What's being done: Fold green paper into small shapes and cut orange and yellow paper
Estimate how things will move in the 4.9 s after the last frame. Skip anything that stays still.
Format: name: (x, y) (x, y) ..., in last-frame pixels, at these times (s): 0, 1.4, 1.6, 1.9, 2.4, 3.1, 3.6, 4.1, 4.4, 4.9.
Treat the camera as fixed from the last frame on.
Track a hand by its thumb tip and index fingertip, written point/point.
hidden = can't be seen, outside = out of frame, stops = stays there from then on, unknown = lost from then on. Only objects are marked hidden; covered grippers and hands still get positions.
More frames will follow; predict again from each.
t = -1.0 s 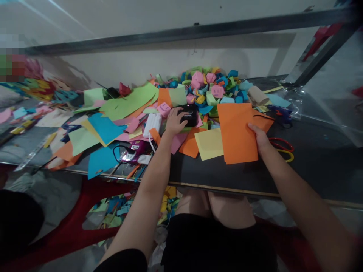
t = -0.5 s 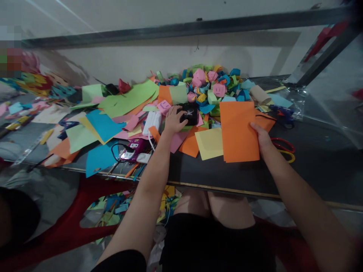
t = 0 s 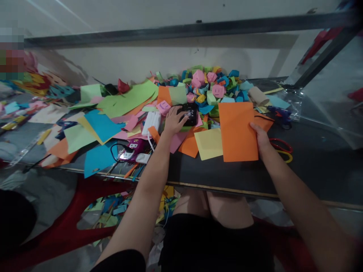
large orange paper sheets: (238, 131) (235, 134) (236, 134) (234, 132) (234, 132) (233, 132) (233, 133) (233, 133) (231, 129) (231, 122)
left hand: (188, 115)/(187, 114) (189, 100)/(195, 105) unknown
right hand: (248, 123)/(246, 120) (244, 124)/(242, 126) (243, 125)/(243, 126) (240, 126)/(241, 126) (241, 127)/(242, 126) (242, 127)/(240, 127) (240, 127)/(241, 128) (240, 127)/(240, 128) (236, 127)/(238, 126) (236, 121)/(238, 123)

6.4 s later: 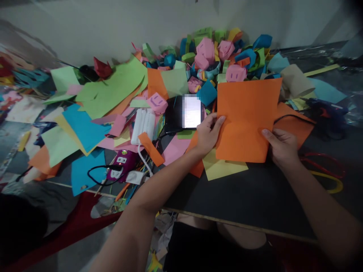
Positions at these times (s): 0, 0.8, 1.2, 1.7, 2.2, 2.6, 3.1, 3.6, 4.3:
large orange paper sheets: (247, 121) (254, 118) (252, 118) (253, 121) (248, 120) (248, 120) (246, 122) (246, 122) (252, 150)
left hand: (224, 115)/(223, 119) (229, 121)/(229, 118) (228, 121)/(229, 119) (230, 122)/(231, 120) (179, 96)/(183, 97) (182, 96)/(185, 89) (183, 98)/(185, 96) (182, 95)/(184, 91) (250, 135)/(238, 117)
right hand: (259, 130)/(261, 129) (273, 126)/(271, 132) (273, 127)/(268, 131) (272, 126)/(267, 129) (267, 124)/(262, 127) (269, 124)/(263, 129) (268, 125)/(261, 130) (268, 125)/(261, 130) (281, 132)/(270, 128)

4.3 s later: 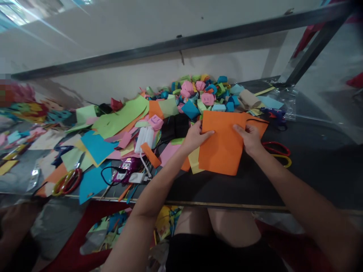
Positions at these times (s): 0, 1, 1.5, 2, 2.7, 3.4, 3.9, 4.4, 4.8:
large orange paper sheets: (222, 142) (217, 149) (221, 156) (213, 148) (209, 135) (206, 128) (205, 125) (212, 119) (207, 116)
left hand: (215, 129)/(210, 122) (206, 125)/(205, 127) (210, 130)/(206, 136) (203, 128)/(201, 131) (192, 122)/(190, 128) (199, 126)/(196, 127) (197, 125)/(196, 128) (203, 130)/(200, 128) (199, 128)/(196, 127)

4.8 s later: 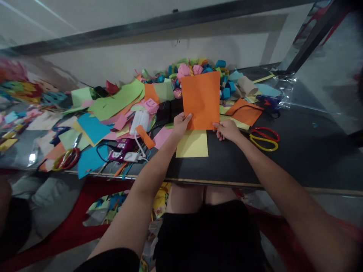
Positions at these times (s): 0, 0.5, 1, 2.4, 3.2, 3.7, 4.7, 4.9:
large orange paper sheets: (201, 101) (211, 105) (211, 108) (208, 139) (231, 107) (236, 98) (224, 99) (220, 101)
yellow paper square: (192, 144) (192, 144) (192, 144) (192, 144) (187, 142) (214, 113) (208, 108) (208, 109)
left hand: (193, 113)/(191, 113) (202, 116)/(199, 119) (200, 116)/(196, 107) (211, 166)/(224, 164) (185, 136)/(178, 126) (200, 108)/(198, 112) (204, 115)/(200, 113) (204, 116)/(203, 115)
right hand: (210, 124)/(215, 132) (221, 114)/(221, 123) (222, 116)/(223, 123) (240, 105)/(227, 118) (236, 111)/(235, 110) (241, 108)/(230, 108) (217, 121)/(223, 117) (219, 118)/(222, 118)

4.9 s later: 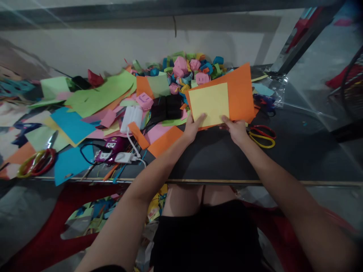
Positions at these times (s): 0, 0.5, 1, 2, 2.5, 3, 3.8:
left hand: (205, 112)/(203, 111) (211, 118)/(209, 117) (213, 123)/(211, 121) (212, 119)/(211, 120) (212, 119)/(211, 120) (210, 117)/(208, 117) (208, 118)/(207, 116)

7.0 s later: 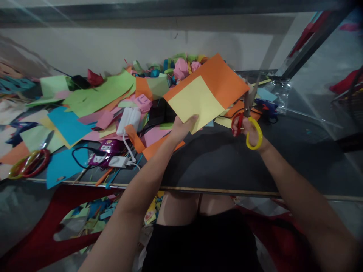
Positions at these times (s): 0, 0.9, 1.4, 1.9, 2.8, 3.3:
large orange paper sheets: (206, 91) (218, 100) (195, 89) (195, 85) (208, 88) (207, 88)
yellow paper square: (196, 104) (206, 111) (187, 101) (188, 99) (197, 103) (196, 103)
scissors with red and yellow handles: (247, 117) (249, 124) (251, 119) (245, 127) stops
left hand: (198, 115)/(195, 112) (207, 122)/(206, 122) (193, 110)/(189, 109) (193, 109)/(188, 108) (201, 116)/(196, 114) (201, 116)/(197, 114)
right hand: (241, 119)/(236, 125) (232, 119)/(229, 129) (230, 122)/(235, 123) (233, 128)/(245, 134) (231, 131)/(242, 137) (230, 129)/(240, 136)

